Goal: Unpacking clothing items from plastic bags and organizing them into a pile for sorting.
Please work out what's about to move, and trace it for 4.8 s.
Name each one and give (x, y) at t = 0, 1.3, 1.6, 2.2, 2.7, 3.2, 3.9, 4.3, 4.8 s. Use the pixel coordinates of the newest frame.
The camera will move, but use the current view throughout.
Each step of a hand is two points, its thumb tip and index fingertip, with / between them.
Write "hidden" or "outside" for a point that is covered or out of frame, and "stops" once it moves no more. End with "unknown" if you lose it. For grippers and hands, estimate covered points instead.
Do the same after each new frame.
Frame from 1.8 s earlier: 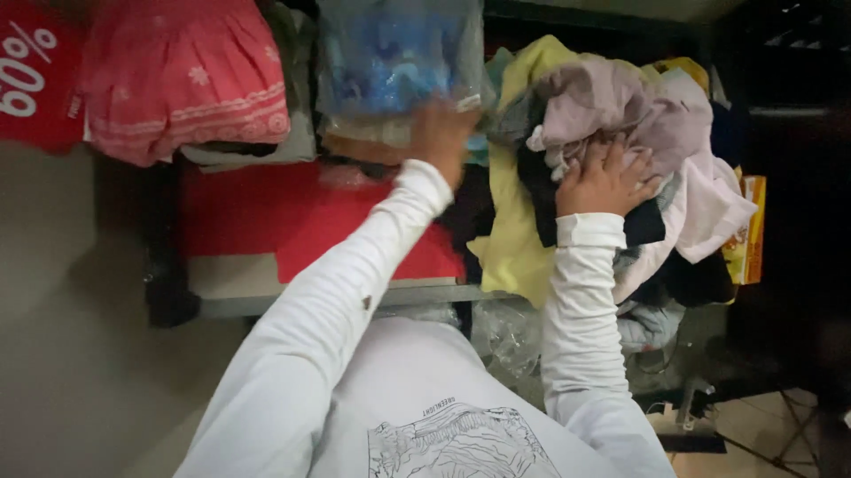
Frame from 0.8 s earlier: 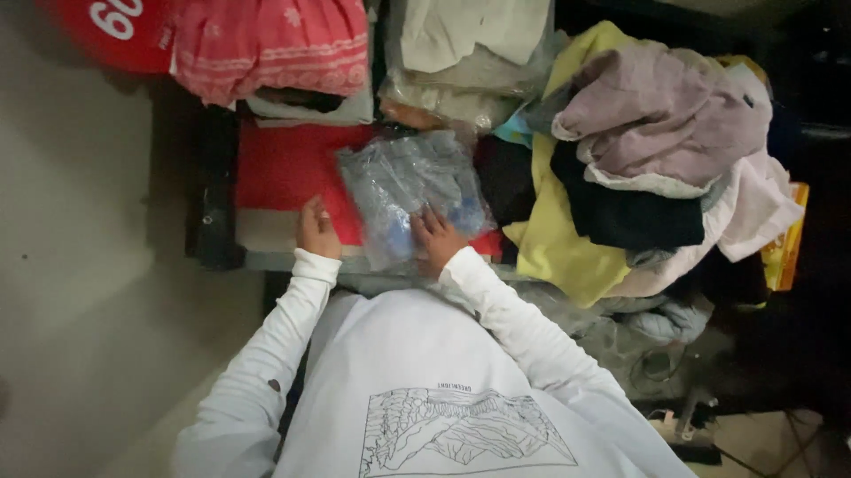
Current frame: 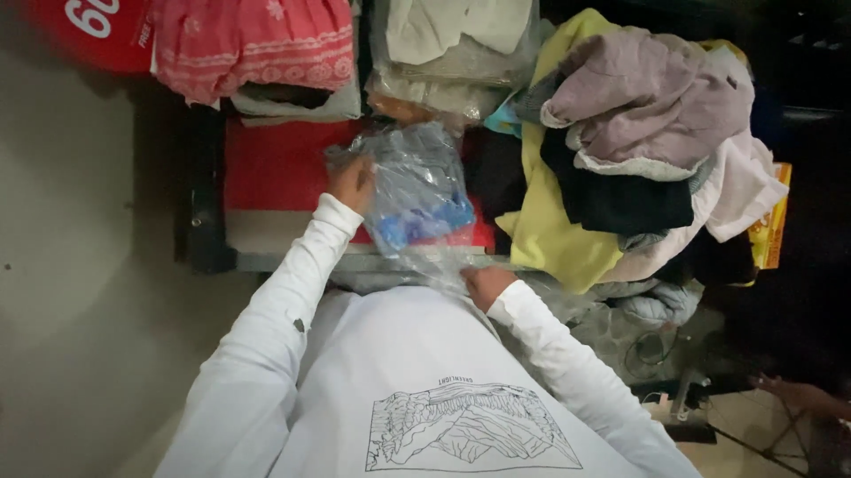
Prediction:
gray T-shirt with blue print: (416, 186) (435, 176) (407, 195) (423, 218) (416, 201) (432, 188) (397, 201) (478, 199) (418, 203)
clear plastic bag: (415, 202) (439, 182) (410, 190) (302, 156) (255, 169) (315, 212) (289, 205) (278, 205) (278, 205)
left hand: (373, 178)/(372, 164) (331, 179)/(302, 153) (319, 163)/(320, 176) (192, 135)/(202, 141) (74, 225)/(125, 185) (346, 321)/(340, 327) (308, 216)/(280, 184) (375, 214)/(366, 187) (374, 174)/(339, 145)
right hand: (468, 281)/(463, 273) (451, 192)/(452, 175) (446, 199)/(441, 196) (460, 254)/(472, 231) (456, 211)/(479, 206) (377, 203)/(374, 181) (422, 197)/(444, 178) (490, 214)/(518, 175) (467, 191)/(486, 179)

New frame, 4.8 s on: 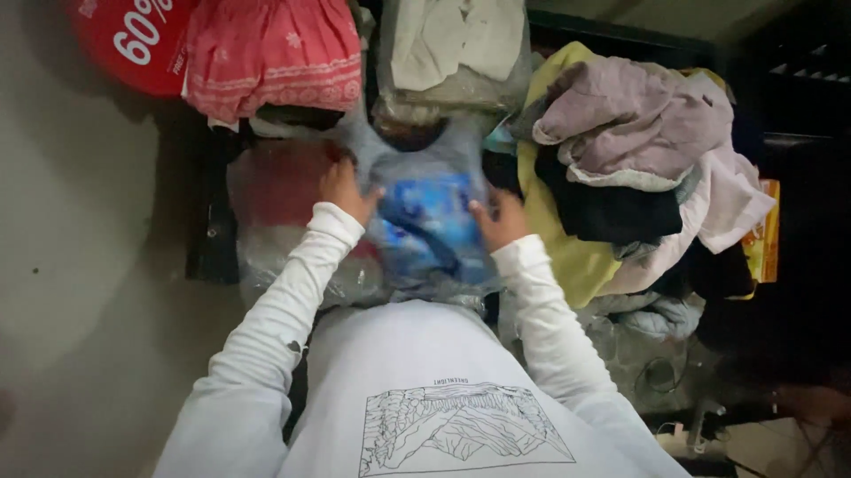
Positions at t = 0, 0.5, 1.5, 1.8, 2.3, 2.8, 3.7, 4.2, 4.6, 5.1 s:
gray T-shirt with blue print: (423, 215) (401, 221) (646, 112) (658, 120) (634, 80) (633, 70) (618, 84) stops
white sleeveless top: hidden hidden hidden hidden hidden hidden (429, 191) (418, 207) (420, 216) (411, 219)
cream button-up shirt: (456, 42) (456, 42) (456, 42) (456, 42) (456, 42) (456, 42) (439, 144) (435, 178) (441, 188) (440, 194)
clear plastic bag: (455, 50) (455, 50) (455, 50) (455, 50) (455, 50) (455, 50) (439, 149) (419, 199) (423, 211) (422, 212)
left hand: (382, 189)/(350, 162) (350, 204)/(347, 195) (584, 175)/(551, 107) (600, 203)/(595, 130) (599, 149)/(572, 93) (543, 184)/(552, 139) (398, 213)/(392, 212) (400, 211)/(354, 197) (399, 229)/(386, 216) (387, 190)/(391, 190)
right hand: (470, 204)/(487, 194) (443, 223)/(446, 205) (596, 166)/(658, 136) (659, 158)/(680, 131) (640, 91)/(648, 64) (587, 141)/(608, 108) (453, 198)/(450, 196) (453, 217)/(467, 201) (436, 250)/(435, 234) (420, 262)/(425, 248)

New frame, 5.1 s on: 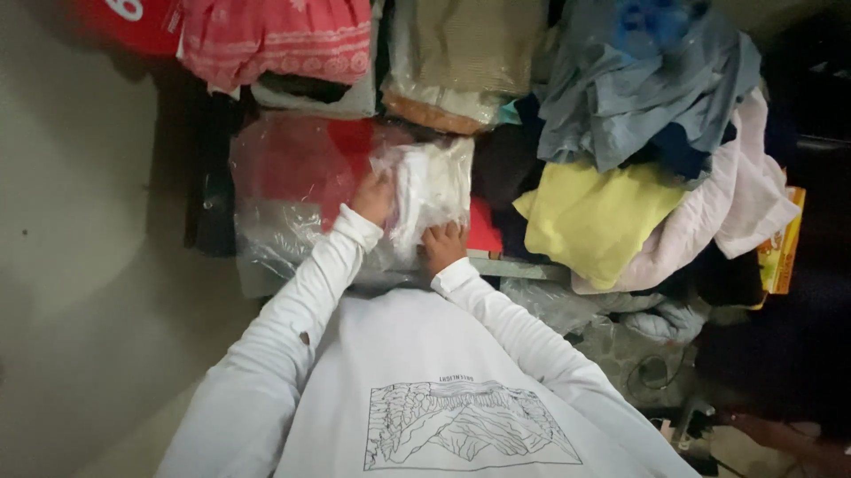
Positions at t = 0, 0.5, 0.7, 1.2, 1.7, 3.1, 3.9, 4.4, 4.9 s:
white sleeveless top: (412, 206) (412, 212) (411, 219) (426, 240) (432, 210) (453, 190) stops
cream button-up shirt: (445, 179) (429, 186) (406, 179) (356, 164) (352, 159) (354, 157) (420, 228) (438, 212) (448, 230)
clear plastic bag: (425, 197) (411, 193) (419, 196) (325, 172) (313, 180) (308, 171) (307, 193) stops
left hand: (390, 172)/(394, 173) (400, 153)/(390, 150) (419, 173)/(412, 161) (285, 149)/(262, 127) (423, 238)/(393, 184) (355, 174)/(351, 176) (331, 192)/(317, 163) (388, 175)/(419, 188) (429, 227)/(441, 210)
right hand: (420, 248)/(426, 233) (437, 263)/(443, 233) (421, 237)/(450, 198) (454, 264)/(448, 251) (449, 231)/(462, 222) (351, 237)/(340, 226) (489, 206)/(475, 206) (429, 262)/(425, 247) (474, 255)/(458, 182)

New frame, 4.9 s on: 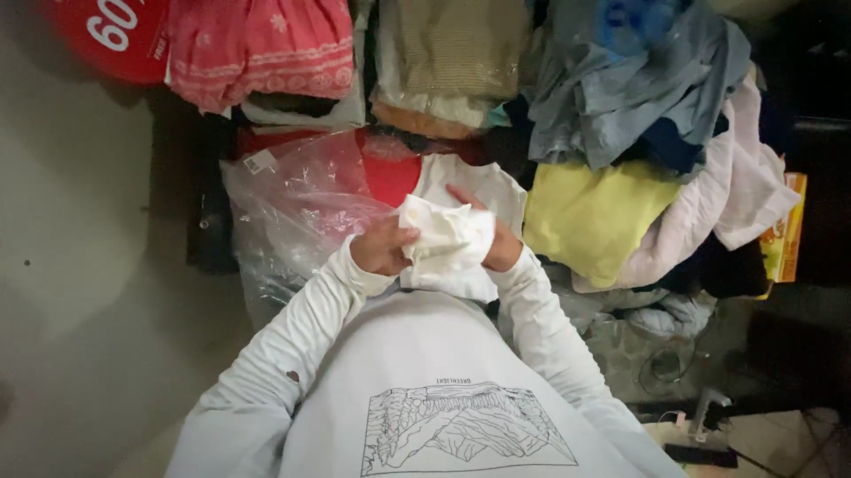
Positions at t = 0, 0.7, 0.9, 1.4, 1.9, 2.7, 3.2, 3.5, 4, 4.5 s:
cream button-up shirt: (445, 236) (456, 213) (446, 202) (433, 226) stops
clear plastic bag: (303, 210) (303, 210) (303, 210) (303, 211) (300, 210) (290, 230) (291, 217) (299, 201) (290, 202) (290, 202)
tan striped garment: (455, 48) (455, 48) (455, 48) (451, 31) (448, 70) (434, 82) (437, 83) (441, 74) (444, 86) (450, 186)
clear plastic bag: (452, 53) (452, 53) (452, 53) (452, 37) (458, 82) (440, 85) (445, 82) (448, 78) (450, 85) (458, 176)
left hand: (427, 235)/(438, 217) (420, 191)/(376, 150) (440, 238)/(426, 194) (405, 241)/(401, 211) (319, 254)/(292, 224) (319, 316)/(282, 276) (354, 255)/(311, 196) (349, 219)/(325, 167) (381, 184)/(381, 164) (407, 138)/(386, 142)
right hand: (473, 260)/(455, 187) (508, 187)/(537, 155) (441, 226)/(453, 190) (450, 102)/(455, 55) (529, 70)/(525, 59) (474, 101)/(463, 71) (445, 161)/(458, 105) (459, 128)/(476, 84) (466, 130)/(466, 135) (487, 207)/(490, 174)

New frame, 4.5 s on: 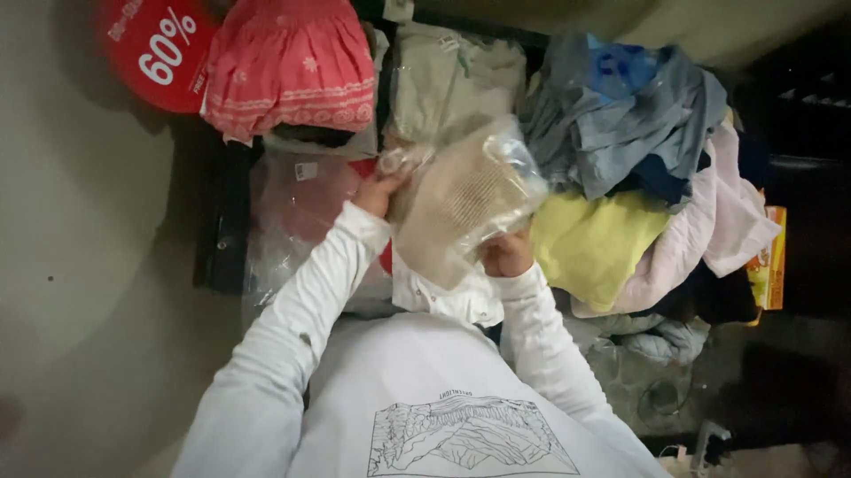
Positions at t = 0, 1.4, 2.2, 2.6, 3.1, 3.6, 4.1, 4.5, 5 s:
tan striped garment: (463, 206) (453, 270) (496, 236) (501, 219) (366, 231) (358, 248) (437, 311) (556, 319) (516, 331)
clear plastic bag: (465, 199) (319, 211) (319, 226) (319, 230) (279, 232) (288, 219) stops
left hand: (417, 165)/(395, 168) (267, 166)/(221, 117) (334, 281)/(355, 251) (322, 249)/(328, 242) (296, 247)/(286, 248) (314, 210)/(317, 198) (413, 217)/(412, 174) (416, 322)/(432, 312) (384, 271)/(373, 261)
right hand: (490, 230)/(493, 200) (488, 262)/(489, 240) (544, 239)/(553, 217) (577, 232)/(555, 206) (439, 243)/(442, 234) (425, 206)/(443, 203) (513, 270)/(505, 263) (542, 292)/(538, 261) (567, 286)/(574, 242)

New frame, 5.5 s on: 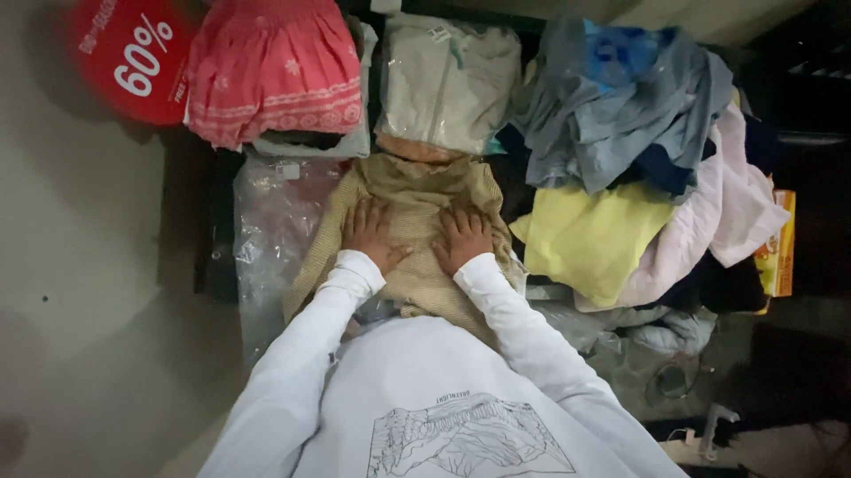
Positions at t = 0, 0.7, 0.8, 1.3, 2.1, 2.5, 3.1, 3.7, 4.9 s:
tan striped garment: (415, 239) (426, 301) (426, 301) (426, 301) (426, 301) (426, 301) (426, 301) (426, 301) hidden
light beige jacket: (447, 85) (448, 78) (453, 66) (460, 136) (464, 212) (447, 223) (437, 212) (444, 162) (428, 227)
clear plastic bag: (447, 88) (448, 81) (453, 69) (455, 141) (467, 213) (463, 178) (282, 230) (285, 230) (277, 238)
left hand: (408, 249)/(392, 203) (409, 251)/(389, 210) (404, 253)/(390, 208) (433, 147)/(441, 146) (412, 219)/(404, 191) (394, 169)/(381, 131) (275, 215)/(254, 204) (328, 226)/(301, 193) (412, 211)/(417, 179)
right hand: (433, 246)/(444, 212) (448, 132)/(449, 117) (483, 103)/(476, 85) (458, 192)/(438, 180) (541, 196)/(536, 177) (556, 154)/(544, 172) (339, 172)/(377, 146) (484, 172)/(493, 150) (430, 202)/(439, 199)

